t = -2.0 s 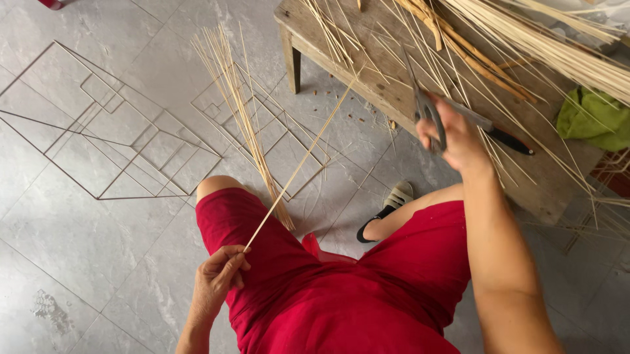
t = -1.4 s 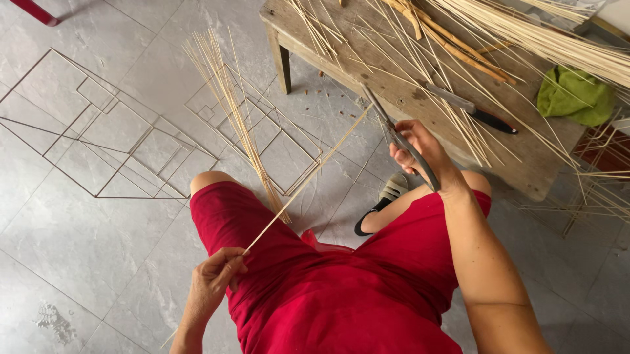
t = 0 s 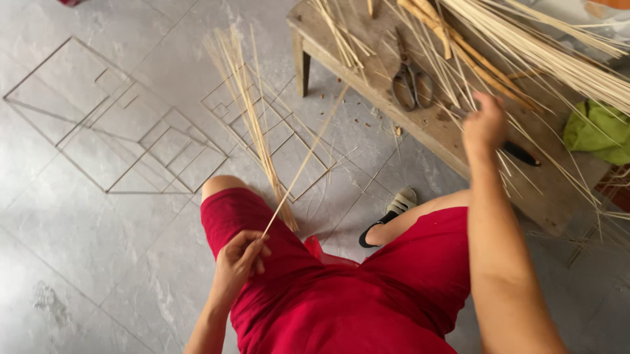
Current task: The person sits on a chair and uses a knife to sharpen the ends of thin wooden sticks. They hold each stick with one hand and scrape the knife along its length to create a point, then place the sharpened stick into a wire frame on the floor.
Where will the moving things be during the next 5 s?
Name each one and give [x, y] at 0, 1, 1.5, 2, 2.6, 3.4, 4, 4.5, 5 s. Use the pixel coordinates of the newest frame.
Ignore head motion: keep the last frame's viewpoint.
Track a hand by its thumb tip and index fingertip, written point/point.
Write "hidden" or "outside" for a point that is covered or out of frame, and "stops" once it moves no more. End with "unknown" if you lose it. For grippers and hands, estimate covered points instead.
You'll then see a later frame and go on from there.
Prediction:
black-handled knife: [507, 146] [426, 240] [333, 292] [358, 275] [376, 226] [307, 277] [377, 223] [337, 252] [360, 220]
thin wooden stick: [300, 169] [316, 186] [384, 236] [341, 256] [273, 259] [301, 244] [262, 268] [291, 257] [125, 139]
left hand: [258, 240]/[265, 238] [296, 232]/[301, 216] [311, 283]/[318, 266] [278, 298]/[287, 286] [210, 312]/[217, 301] [285, 262]/[288, 257] [250, 281]/[256, 276] [292, 260]/[297, 252] [123, 141]/[128, 137]
right hand: [479, 115]/[477, 96] [430, 211]/[429, 198] [332, 295]/[328, 255] [353, 274]/[351, 246] [371, 217]/[365, 199] [300, 279]/[291, 240] [375, 209]/[372, 190] [333, 217]/[329, 213] [351, 201]/[347, 193]

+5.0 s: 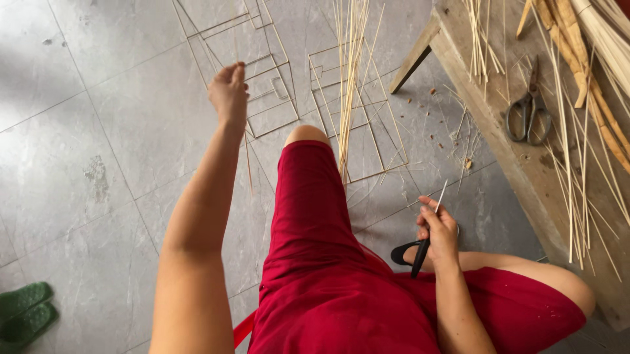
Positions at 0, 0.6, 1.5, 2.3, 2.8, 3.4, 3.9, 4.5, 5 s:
black-handled knife: [428, 231] [416, 224] [417, 228] [417, 221] [415, 216] [415, 216] [420, 225] [465, 254] [439, 270]
thin wooden stick: [238, 69] [241, 55] [224, 100] [224, 91] stops
thin wooden stick: hidden hidden hidden hidden hidden [360, 90] [385, 101] [410, 184] [474, 233]
large wire box frame: [241, 59] [231, 57] [219, 79] stops
left hand: [241, 69]/[244, 67] [239, 71]/[238, 79] [228, 112]/[233, 109] [351, 126]/[352, 121] [348, 125]/[341, 120] [366, 126]/[363, 127] [384, 121]/[384, 121] [416, 186]/[428, 178] [391, 256]/[398, 254]
right hand: [424, 210]/[421, 200] [410, 203]/[408, 194] [410, 210]/[407, 201] [411, 202]/[408, 194] [407, 199]/[404, 191] [407, 200]/[405, 191] [415, 204]/[411, 196] [466, 237]/[468, 206] [431, 265]/[432, 230]

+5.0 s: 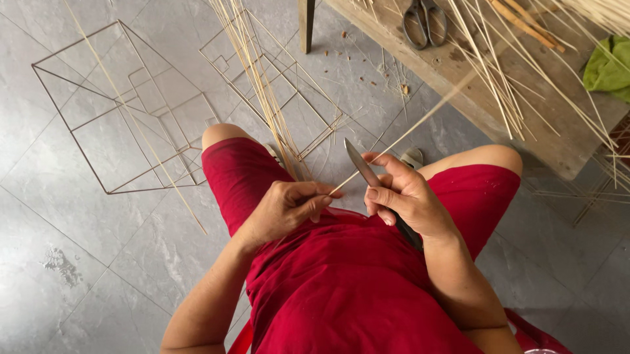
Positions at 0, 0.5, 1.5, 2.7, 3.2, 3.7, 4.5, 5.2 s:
black-handled knife: [380, 191] [391, 186] [400, 180] [430, 163] [393, 187] [389, 187] [438, 155] [369, 195]
thin wooden stick: [394, 144] [415, 135] [339, 189] [272, 200] [344, 152] [352, 168] [294, 198] [351, 168]
left hand: [331, 198]/[341, 194] [327, 202]/[333, 200] [297, 220]/[307, 217] [251, 224]/[262, 219] [315, 186]/[324, 183] [309, 203]/[319, 198] [261, 225]/[271, 222] [319, 197]/[329, 203]
right hand: [370, 190]/[362, 158] [381, 185]/[372, 160] [388, 172]/[379, 153] [424, 143]/[422, 111] [383, 180]/[370, 153] [380, 178]/[369, 153] [434, 130]/[426, 113] [357, 191]/[342, 166]

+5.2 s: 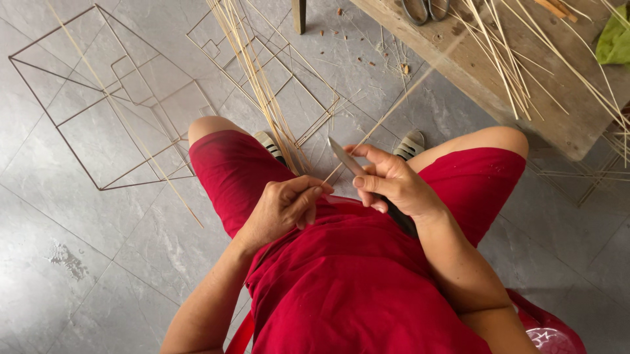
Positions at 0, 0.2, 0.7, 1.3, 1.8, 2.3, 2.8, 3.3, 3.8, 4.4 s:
black-handled knife: [369, 183] [387, 174] [433, 145] [410, 162] [378, 179] [393, 171] [372, 179] [416, 153] [463, 135] [482, 128]
thin wooden stick: [349, 155] [348, 162] [310, 193] [315, 150] [320, 103] [418, 110] [383, 123] [371, 136] [323, 171] [297, 174]
left hand: [317, 187]/[328, 192] [309, 197]/[321, 199] [275, 217]/[287, 220] [109, 105]/[116, 89] [286, 117]/[291, 105] [339, 163]/[343, 143] [326, 173]/[331, 168] [288, 200]/[295, 197] [256, 221]/[263, 217] [245, 222]/[251, 221]
right hand: [356, 179]/[341, 153] [376, 165]/[359, 143] [424, 128]/[411, 108] [400, 142]/[380, 115] [368, 175]/[357, 125] [384, 153]/[368, 121] [358, 173]/[342, 147] [404, 137]/[391, 112] [456, 110]/[447, 85] [484, 97]/[479, 66]

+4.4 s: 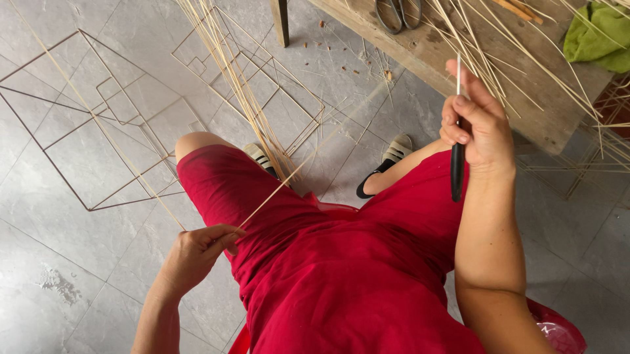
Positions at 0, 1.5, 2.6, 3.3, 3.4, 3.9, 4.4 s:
metal scissors: [398, 13] [398, 13] outside outside outside [418, 86] [407, 82]
black-handled knife: [459, 128] [409, 137] [494, 59] stops
thin wooden stick: [285, 183] [301, 185] [299, 143] [289, 139] [283, 144] [300, 151] [284, 165]
left hand: [235, 234]/[242, 232] [242, 245]/[249, 246] [244, 220]/[255, 211] [243, 220]/[252, 210] [240, 223]/[250, 212] [238, 228]/[248, 219] [223, 241]/[237, 232]
right hand: [458, 98]/[451, 69] [398, 118]/[386, 97] [400, 17]/[405, 1] outside outside [414, 110]/[400, 90] [403, 109]/[391, 85]

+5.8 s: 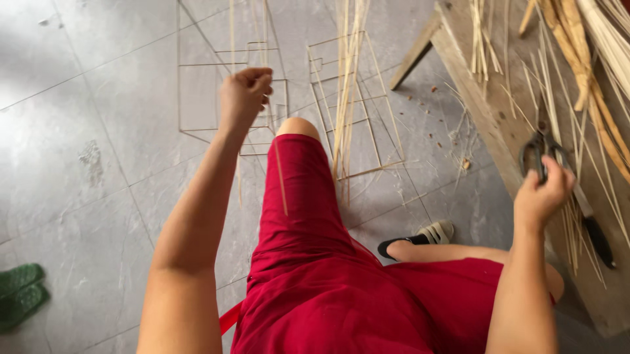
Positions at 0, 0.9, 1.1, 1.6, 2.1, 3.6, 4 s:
black-handled knife: [588, 216] [589, 214] [589, 204] outside outside [610, 205] [593, 200]
thin wooden stick: [269, 98] [237, 74] [230, 69] stops
left hand: [267, 77]/[270, 73] [221, 38]/[225, 18] [290, 52]/[296, 45] [347, 128]/[343, 122] [339, 146]/[335, 137] [346, 129]/[346, 127] [341, 137]/[339, 132]
right hand: [534, 179]/[543, 167] [587, 223]/[598, 215] [583, 212]/[594, 207] [622, 228]/outside [627, 222]/outside [599, 209]/[610, 201] [586, 202]/[593, 197]

